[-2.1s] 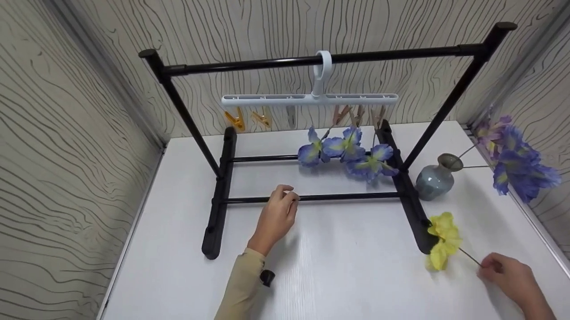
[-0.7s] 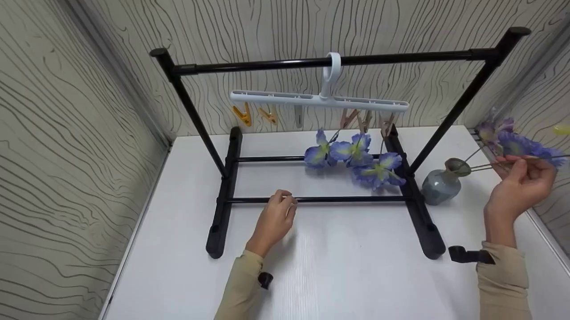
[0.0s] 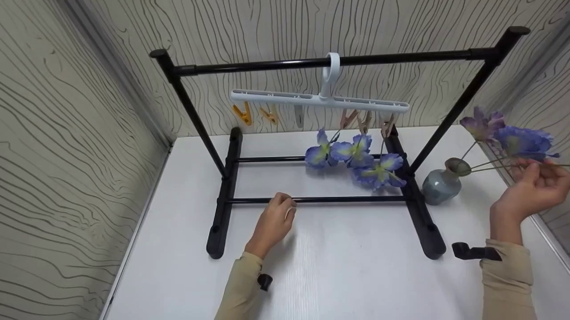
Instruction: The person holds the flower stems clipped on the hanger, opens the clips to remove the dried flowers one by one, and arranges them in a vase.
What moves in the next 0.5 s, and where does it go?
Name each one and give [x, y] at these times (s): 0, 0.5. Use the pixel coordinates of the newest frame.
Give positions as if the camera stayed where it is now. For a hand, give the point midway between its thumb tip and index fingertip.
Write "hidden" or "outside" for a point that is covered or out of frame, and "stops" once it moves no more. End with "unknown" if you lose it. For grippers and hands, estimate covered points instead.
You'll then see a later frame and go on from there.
right hand: [546, 169] [533, 170]

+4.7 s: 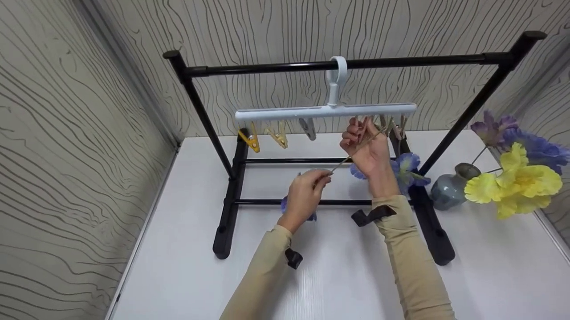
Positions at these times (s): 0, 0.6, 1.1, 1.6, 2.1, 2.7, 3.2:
blue iris flower: [294, 208] [271, 170] [280, 167] [304, 152] [350, 140] [420, 109] [520, 79]
left hand: [338, 183] [321, 182] [325, 192] [330, 174] [285, 124] [284, 121] [273, 121]
right hand: [368, 127] [343, 173] [351, 213] [371, 218] [396, 218] [423, 206] [464, 172]

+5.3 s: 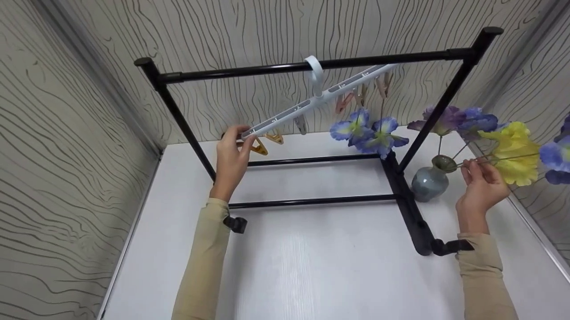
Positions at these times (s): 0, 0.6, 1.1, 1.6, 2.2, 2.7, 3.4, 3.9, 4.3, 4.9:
blue iris flower: [557, 158] [518, 165] stops
blue iris flower: [382, 139] [382, 139] [382, 139] [359, 169] [345, 195] [335, 212] [336, 227] [337, 229] [336, 233] [328, 230]
white hanger with clips: [318, 100] [316, 100] [315, 101] [309, 105] [303, 106] [303, 106] [297, 105] [294, 105] stops
left hand: [259, 140] [253, 136] [246, 135] [237, 133] [246, 146] [336, 188] [346, 198] [346, 200] [347, 204] [342, 204]
right hand: [479, 167] [437, 186] [400, 139] [371, 135] [364, 155] [355, 164] [366, 148] [364, 138] stops

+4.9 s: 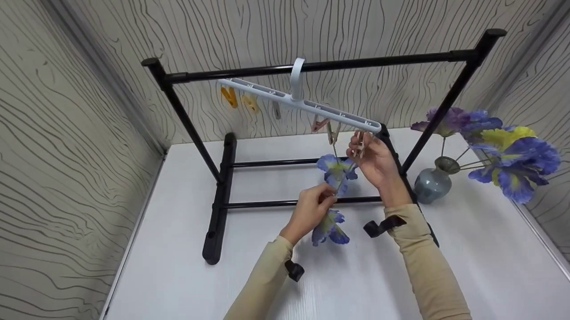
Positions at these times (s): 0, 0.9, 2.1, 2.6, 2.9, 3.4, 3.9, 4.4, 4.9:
blue iris flower: [330, 228] [288, 187] [312, 173] [337, 178] [349, 173] [376, 161] [391, 150] [488, 108] outside
blue iris flower: [337, 171] [337, 171] [337, 171] [337, 171] [337, 171] [337, 171] [337, 171] [337, 171] [348, 175]
left hand: [344, 204] [329, 202] [340, 201] [334, 167] [318, 142] [318, 135] [318, 129] [328, 132] [328, 137]
right hand: [368, 140] [353, 199] [361, 221] [376, 227] [391, 228] [412, 225] [424, 224] [448, 187] [484, 164]

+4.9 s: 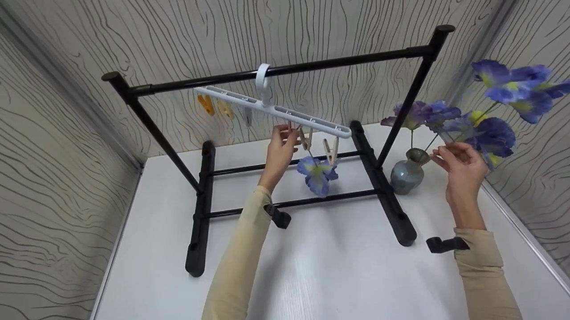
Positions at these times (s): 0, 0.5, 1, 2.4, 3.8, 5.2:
blue iris flower: [518, 89] [544, 109] [540, 129] [485, 173] stops
blue iris flower: [317, 174] [331, 199] [334, 203] [324, 203] [293, 225] [286, 235]
white hanger with clips: [265, 108] [272, 110] [269, 108] [268, 108] [273, 107] [277, 106]
left hand: [302, 138] [317, 170] [327, 179] [329, 184] [319, 190] [310, 202]
right hand: [449, 153] [465, 150] [464, 151] [383, 187] [307, 153] [321, 142]

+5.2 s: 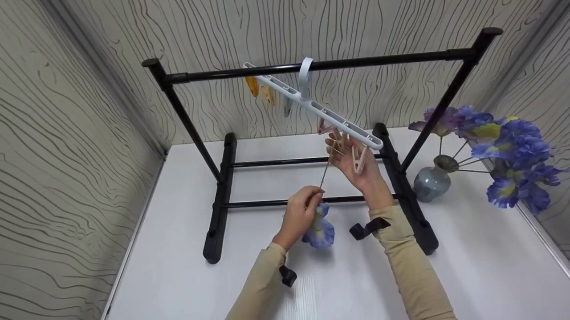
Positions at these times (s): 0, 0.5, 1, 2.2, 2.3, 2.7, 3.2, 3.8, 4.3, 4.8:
blue iris flower: [319, 228] [300, 229] [281, 219] [270, 196] [273, 195] [277, 204] [316, 191] [341, 162] [371, 144] [425, 122]
left hand: [330, 201] [326, 204] [319, 204] [314, 209] [314, 210] [320, 214] [320, 201] [310, 198] [300, 202] [265, 144]
right hand: [348, 142] [370, 157] [355, 170] [331, 214] [332, 216] [342, 219] [365, 215] [388, 208] [404, 192] [424, 187]

